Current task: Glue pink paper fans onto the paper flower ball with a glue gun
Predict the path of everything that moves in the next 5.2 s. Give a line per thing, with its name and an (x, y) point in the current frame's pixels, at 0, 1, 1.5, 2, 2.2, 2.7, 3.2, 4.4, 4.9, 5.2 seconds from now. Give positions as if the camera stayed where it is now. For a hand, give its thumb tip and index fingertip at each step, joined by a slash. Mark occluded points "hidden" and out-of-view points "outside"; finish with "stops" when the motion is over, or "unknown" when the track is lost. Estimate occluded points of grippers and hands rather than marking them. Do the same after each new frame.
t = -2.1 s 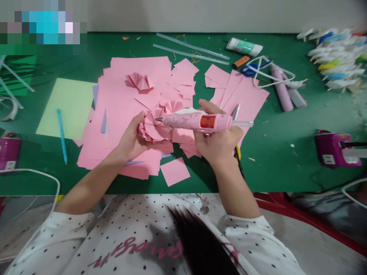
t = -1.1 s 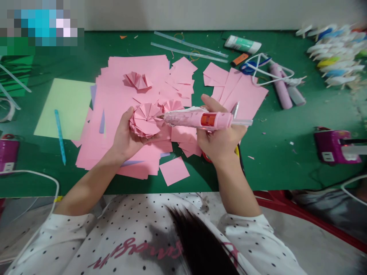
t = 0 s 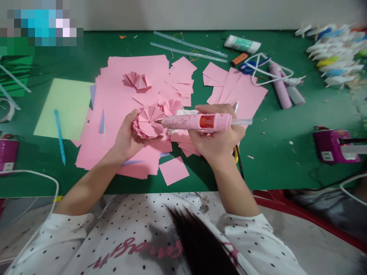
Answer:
pink hot glue gun: (198, 122) (191, 126) (193, 128) (195, 126) (196, 125) (200, 123) (195, 123) (198, 120) (205, 116) (203, 118)
left hand: (137, 107)/(150, 110) (142, 108)/(155, 113) (139, 106)/(154, 111) (138, 108)/(150, 111) (139, 108)/(151, 111) (142, 109)/(154, 112) (142, 110)/(153, 112) (142, 108)/(156, 113) (142, 108)/(158, 113) (138, 108)/(160, 115)
right hand: (191, 120)/(192, 112) (194, 120)/(185, 105) (195, 124)/(186, 109) (199, 126)/(190, 106) (200, 126)/(190, 107) (194, 125)/(196, 107) (193, 126)/(194, 101) (206, 120)/(196, 99) (197, 115)/(202, 97) (191, 117)/(199, 100)

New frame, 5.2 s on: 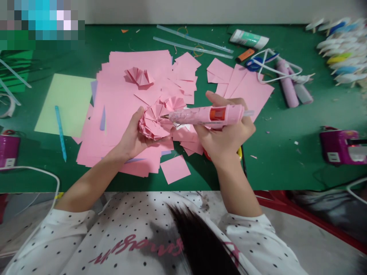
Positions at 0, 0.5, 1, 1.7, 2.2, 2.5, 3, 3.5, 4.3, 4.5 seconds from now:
pink paper flower ball: (155, 121) (150, 116) (148, 115) (153, 124) (148, 121) (133, 111) (137, 113) (129, 112) (133, 116) (141, 113)
pink hot glue gun: (207, 115) (213, 114) (216, 115) (225, 96) (219, 101) (215, 109) stops
folded pink paper fan: (174, 103) (174, 103) (174, 103) (174, 103) (174, 103) (168, 109) (167, 100) (136, 111) (124, 119) (123, 119)
left hand: (140, 104)/(162, 112) (134, 99)/(159, 106) (135, 98)/(160, 108) (139, 104)/(164, 111) (137, 106)/(151, 108) (120, 96)/(132, 97) (125, 98)/(137, 100) (128, 108)/(128, 97) unknown
right hand: (194, 115)/(202, 97) (197, 113)/(206, 97) (198, 112)/(208, 97) (219, 105)/(230, 106) (210, 101)/(215, 93) (172, 115)/(173, 109) (181, 103)/(176, 105) (167, 121)/(164, 123) (149, 130)/(144, 127) (155, 125)/(148, 115)

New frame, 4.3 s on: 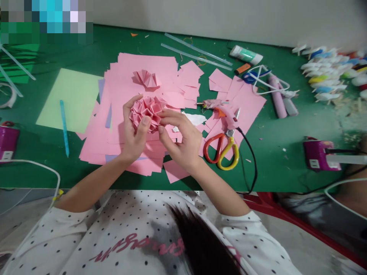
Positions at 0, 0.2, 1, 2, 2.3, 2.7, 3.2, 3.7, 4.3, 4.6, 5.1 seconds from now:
pink paper flower ball: (146, 114) (152, 112) (159, 120) (163, 111) (165, 115) (167, 116) (163, 118) (162, 115) (171, 124) (174, 128) (172, 131)
right hand: (160, 128)/(155, 125) (166, 123)/(160, 114) (165, 125)/(160, 99) (179, 114)/(172, 93) (173, 119)/(169, 104) (176, 117)/(170, 106) (171, 117)/(169, 107) (184, 113)/(173, 99) (214, 109)/(189, 87) (197, 123)/(176, 101) (187, 134)/(177, 98)

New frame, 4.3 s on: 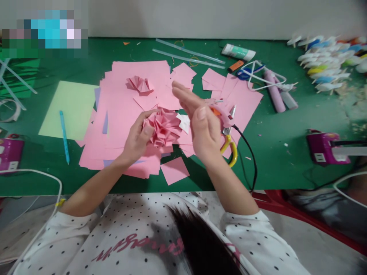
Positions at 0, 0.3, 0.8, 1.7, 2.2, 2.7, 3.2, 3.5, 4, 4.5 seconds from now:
pink paper flower ball: (163, 128) (163, 132) (160, 135) (158, 139) (158, 144) (165, 136) (165, 136) (164, 138) (166, 133) (161, 129)
left hand: (152, 124)/(159, 114) (160, 147)/(156, 111) (164, 154)/(158, 116) (163, 147)/(163, 122) (165, 161)/(163, 125) unknown
right hand: (197, 112)/(172, 93) (182, 127)/(162, 107) (175, 138)/(162, 104) (172, 146)/(165, 108) (171, 148)/(160, 109) (169, 149)/(180, 115) (178, 145)/(175, 107) (174, 147)/(170, 108) (177, 146)/(182, 111) (158, 142)/(166, 107)

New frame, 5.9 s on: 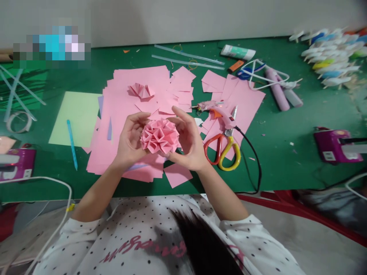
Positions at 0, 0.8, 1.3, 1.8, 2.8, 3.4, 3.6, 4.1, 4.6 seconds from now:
pink paper flower ball: (160, 137) (149, 123) (148, 121) (144, 126) (149, 124) (151, 123) (154, 124) (156, 126) (177, 112)
left hand: (163, 159)/(150, 118) (151, 143)/(139, 105) (147, 127)/(140, 108) (144, 124)/(138, 107) (150, 133)/(140, 107) (153, 142)/(143, 108) (153, 140)/(145, 115) (154, 139)/(148, 117) (137, 122)/(144, 108)
right hand: (162, 156)/(172, 110) (150, 130)/(161, 96) (147, 129)/(159, 103) (142, 140)/(161, 105) (152, 131)/(164, 107) (156, 130)/(170, 97) (154, 135)/(170, 95) (157, 136)/(165, 100) (175, 115)/(180, 104)

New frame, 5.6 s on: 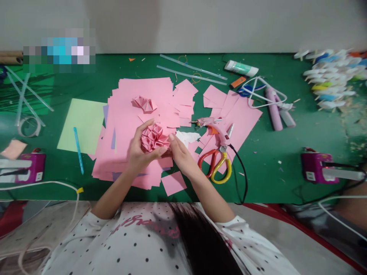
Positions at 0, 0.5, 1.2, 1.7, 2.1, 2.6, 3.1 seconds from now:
pink paper flower ball: (155, 139) (168, 144) (163, 144) (162, 144) (159, 149) (160, 151) (165, 149)
left hand: (165, 154)/(152, 120) (171, 156)/(167, 124) (145, 130)/(163, 130) (153, 135)/(162, 130) (148, 133)/(162, 135) (152, 135)/(165, 138) (151, 158)/(165, 128)
right hand: (168, 135)/(162, 135) (179, 129)/(165, 126) (177, 133)/(164, 124) (176, 137)/(162, 125) (166, 154)/(160, 132) (165, 157)/(159, 131) (182, 136)/(169, 113)

